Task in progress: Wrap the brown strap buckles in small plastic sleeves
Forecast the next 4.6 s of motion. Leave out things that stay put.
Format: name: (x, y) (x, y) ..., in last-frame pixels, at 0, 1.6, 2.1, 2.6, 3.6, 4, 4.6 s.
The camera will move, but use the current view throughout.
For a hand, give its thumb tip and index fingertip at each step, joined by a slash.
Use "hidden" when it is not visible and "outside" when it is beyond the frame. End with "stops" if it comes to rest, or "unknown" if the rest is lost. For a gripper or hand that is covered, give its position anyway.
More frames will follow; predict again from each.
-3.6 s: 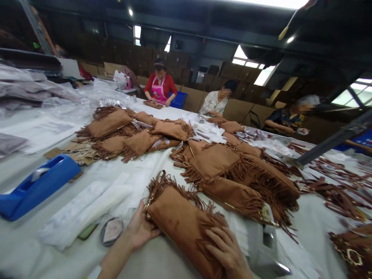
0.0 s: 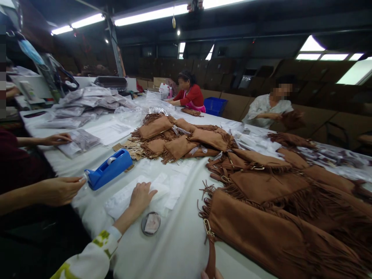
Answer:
small clear plastic sleeve: hidden hidden (150, 193) outside outside outside outside
left hand: (153, 189)/(150, 186) (149, 197)/(147, 201) (150, 184)/(150, 189) (210, 264)/outside outside outside outside

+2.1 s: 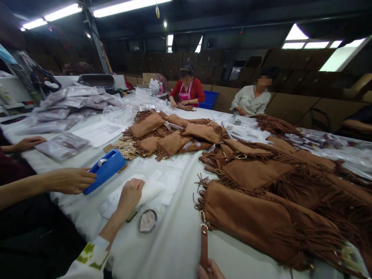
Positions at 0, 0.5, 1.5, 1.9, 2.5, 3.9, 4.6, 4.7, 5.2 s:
small clear plastic sleeve: (145, 191) (192, 276) outside outside outside outside outside outside (194, 278)
left hand: (144, 183)/(145, 187) (206, 252)/(203, 275) (189, 273)/(176, 274) (192, 269)/(182, 273) (190, 272)/(187, 274) (192, 272)/(189, 274) unknown

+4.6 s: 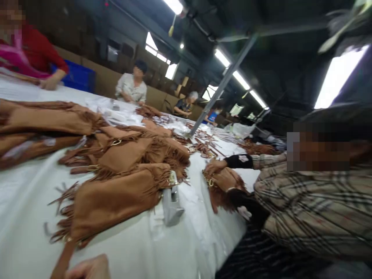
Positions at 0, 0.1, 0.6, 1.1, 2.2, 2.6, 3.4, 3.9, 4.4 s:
brown fringed suede bag: (118, 195) (118, 194) (122, 193) (117, 196) (119, 199) (118, 202) stops

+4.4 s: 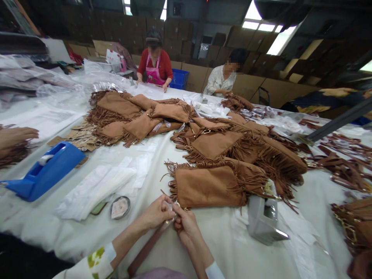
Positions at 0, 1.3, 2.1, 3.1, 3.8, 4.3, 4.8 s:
left hand: (177, 212)/(172, 205) (167, 202)/(165, 210) (169, 204)/(168, 209) (171, 214)/(171, 219) (173, 218)/(166, 229) (172, 218)/(167, 230) (173, 219)/(171, 223)
right hand: (173, 203)/(176, 210) (171, 202)/(170, 210) (169, 202)/(170, 212) (172, 201)/(174, 214) (297, 230)/(291, 229) (292, 243)/(288, 243) (280, 242)/(275, 248)

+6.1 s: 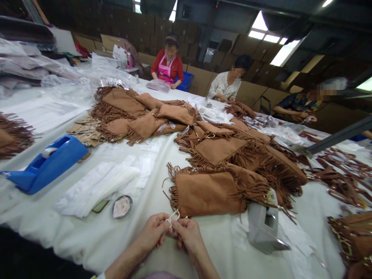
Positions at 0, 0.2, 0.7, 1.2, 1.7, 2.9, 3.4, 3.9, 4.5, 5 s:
left hand: (173, 218)/(173, 224) (172, 214)/(171, 224) (178, 214)/(173, 218) (177, 216)/(173, 218) (181, 212)/(175, 216) (180, 211)/(175, 216) (179, 209)/(174, 217) (179, 210)/(175, 219) (181, 210)/(175, 221) (179, 207)/(175, 217)
right hand: (172, 218)/(172, 232) (171, 218)/(173, 232) (173, 219)/(173, 230) (181, 212)/(177, 213) (180, 210)/(176, 216) (180, 218)/(181, 231) (179, 217)/(181, 228) (181, 220)/(179, 232) (183, 224)/(178, 234) (177, 245)/(170, 247)

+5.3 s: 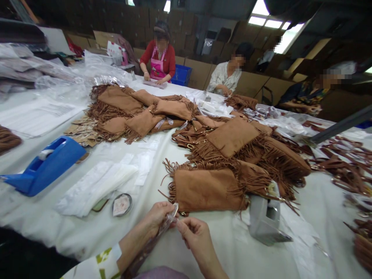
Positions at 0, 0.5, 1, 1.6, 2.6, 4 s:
left hand: (179, 204)/(175, 212) (178, 204)/(174, 211) (178, 212)/(177, 212) (178, 209)/(179, 207) (177, 218)/(175, 218) (171, 217)/(171, 212)
right hand: (179, 218)/(178, 230) (174, 213)/(178, 226) (174, 212)/(178, 225) (178, 211)/(175, 224) (177, 209)/(173, 219) (183, 213)/(183, 219)

